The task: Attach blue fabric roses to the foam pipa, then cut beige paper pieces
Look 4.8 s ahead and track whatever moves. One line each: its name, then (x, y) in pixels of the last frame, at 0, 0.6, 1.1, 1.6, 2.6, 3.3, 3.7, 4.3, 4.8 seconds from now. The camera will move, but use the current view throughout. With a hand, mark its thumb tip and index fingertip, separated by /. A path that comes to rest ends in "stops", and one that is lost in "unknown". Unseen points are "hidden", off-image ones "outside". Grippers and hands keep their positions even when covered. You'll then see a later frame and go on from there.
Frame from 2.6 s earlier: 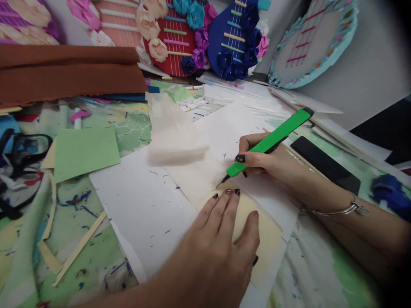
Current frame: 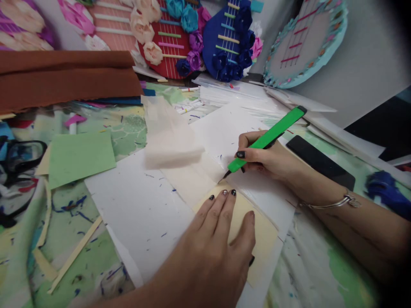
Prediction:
green craft knife: (266, 140) (268, 139) (269, 139) (270, 138) (260, 164) (294, 202) (274, 176) (358, 247) (358, 247)
beige crepe paper strip: (180, 160) (180, 160) (180, 160) (180, 160) (180, 160) (191, 176) (192, 175) (205, 199) (206, 201)
pale yellow template piece: (258, 235) (258, 235) (258, 235) (259, 235) hidden (154, 305) stops
left hand: (247, 249)/(251, 214) (245, 249)/(251, 214) (246, 248)/(252, 215) (246, 249)/(252, 214) (253, 278)/(213, 255) (182, 171)/(164, 182) (176, 165)/(157, 164) (189, 181)/(172, 195) (182, 175)/(165, 201)
right hand: (234, 153)/(246, 159) (236, 152)/(247, 159) (237, 150)/(250, 157) (238, 150)/(250, 156) (240, 149)/(222, 139) (230, 206)/(222, 190) (255, 169)/(247, 177) (239, 280)/(239, 268) (247, 252)/(260, 272)

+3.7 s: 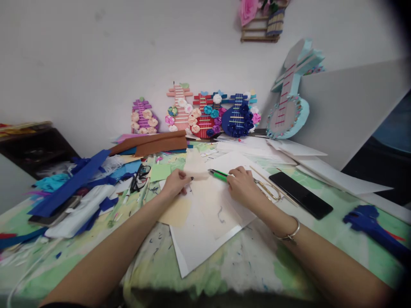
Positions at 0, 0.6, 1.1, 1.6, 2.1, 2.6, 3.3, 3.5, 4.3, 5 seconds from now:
green craft knife: (222, 176) (228, 188) stops
beige crepe paper strip: (202, 187) (203, 193) (203, 192) (203, 192) (206, 190) (212, 196) (215, 197) stops
left hand: (195, 178)/(187, 177) (198, 185)/(190, 191) (195, 180)/(187, 192) (198, 189)/(192, 194) (204, 184)/(202, 178) (201, 185)/(205, 181) (205, 191)/(206, 178) (205, 189)/(206, 176) (208, 186)/(207, 174) (209, 186)/(208, 173)
right hand: (233, 184)/(229, 189) (211, 229)/(214, 229) (215, 214)/(219, 222) (219, 209)/(224, 215) (225, 205)/(231, 212) (227, 192)/(227, 199) (219, 183)/(213, 175) (218, 182)/(214, 175) stops

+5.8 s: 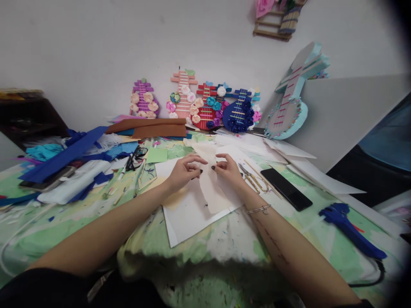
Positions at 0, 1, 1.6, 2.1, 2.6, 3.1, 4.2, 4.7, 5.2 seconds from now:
beige crepe paper strip: (210, 182) (211, 181) (211, 181) (212, 180) (208, 178) (202, 181) (201, 186) stops
left hand: (204, 172)/(207, 165) (203, 177)/(206, 170) (203, 177)/(206, 170) (203, 177)/(206, 170) (203, 171)/(205, 160) (201, 171)/(206, 152) (205, 179)/(212, 176) stops
right hand: (213, 168)/(215, 158) (224, 200)/(228, 203) (225, 199)/(228, 203) (227, 198)/(227, 199) (228, 202)/(224, 190) (209, 182)/(213, 172) (275, 187)/(278, 179) (274, 189)/(283, 182) (276, 191)/(289, 188)

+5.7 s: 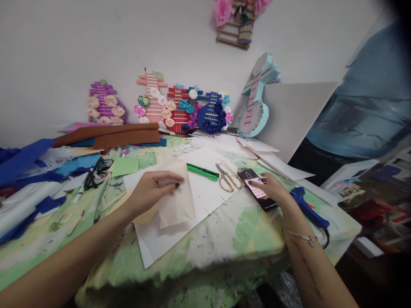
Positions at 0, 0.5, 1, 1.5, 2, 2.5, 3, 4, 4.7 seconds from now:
beige crepe paper strip: (175, 194) (177, 196) (177, 196) (177, 196) (176, 195) (177, 195) (174, 191) (162, 186) (171, 189)
gold-handled scissors: (228, 178) (228, 178) (228, 178) (228, 178) (228, 178) (228, 178) (221, 169) (221, 179) (193, 187)
left hand: (177, 185)/(183, 181) (179, 185)/(184, 181) (180, 185)/(184, 180) (178, 186)/(183, 180) (178, 185)/(183, 180) (179, 184)/(183, 178) (176, 179)/(176, 175) (174, 178)/(175, 173) (178, 182)/(178, 165)
right hand: (250, 183)/(257, 176) (263, 191)/(260, 173) (277, 194)/(274, 193) (276, 196)/(273, 194) (276, 196)/(272, 195) (284, 193)/(279, 191) (226, 180)/(221, 177) (223, 184)/(226, 181) (180, 202)/(191, 191)

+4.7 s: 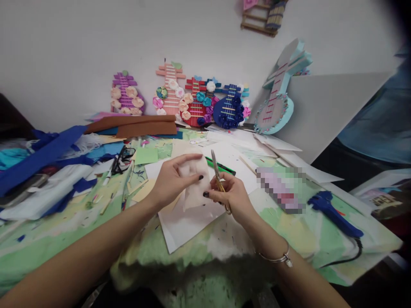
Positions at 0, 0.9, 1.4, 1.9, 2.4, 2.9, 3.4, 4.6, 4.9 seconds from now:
beige crepe paper strip: (195, 181) (199, 177) (198, 176) (189, 162) (188, 162) (190, 163) (189, 163) (191, 162) (193, 164)
gold-handled scissors: (219, 181) (235, 181) (234, 181) (232, 184) (221, 196) stops
left hand: (203, 175)/(202, 158) (203, 180)/(201, 151) (203, 178)/(199, 148) (194, 168)/(187, 134) (194, 170)/(188, 134) (193, 172)/(190, 138) (194, 172)/(190, 139) (195, 170)/(190, 136) (198, 173)/(192, 138)
right hand: (204, 195)/(214, 185) (221, 183)/(227, 181) (220, 185)/(226, 181) (224, 187)/(224, 195) (212, 202)/(216, 209) (212, 200)/(217, 210) (212, 198)/(219, 210) (217, 197)/(218, 210) (218, 196)/(220, 209)

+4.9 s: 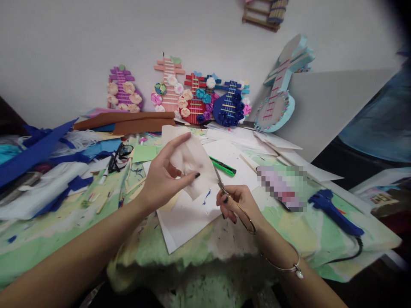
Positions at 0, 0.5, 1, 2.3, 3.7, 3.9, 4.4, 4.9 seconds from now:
beige crepe paper strip: (193, 162) (194, 163) (194, 163) (195, 167) (195, 167) (196, 168) (200, 172) (200, 172)
left hand: (199, 171)/(193, 134) (200, 173)/(193, 137) (199, 172)/(194, 136) (203, 175)/(195, 139) (202, 174)/(197, 140) (204, 176)/(199, 141) (206, 183)/(205, 147) (207, 182)/(203, 146)
right hand: (219, 195)/(221, 208) (217, 195)/(223, 209) (212, 199)/(223, 208) (212, 199)/(221, 207) (211, 200)/(221, 207) (212, 199)/(223, 207) (217, 194)/(223, 207) (211, 198)/(223, 207)

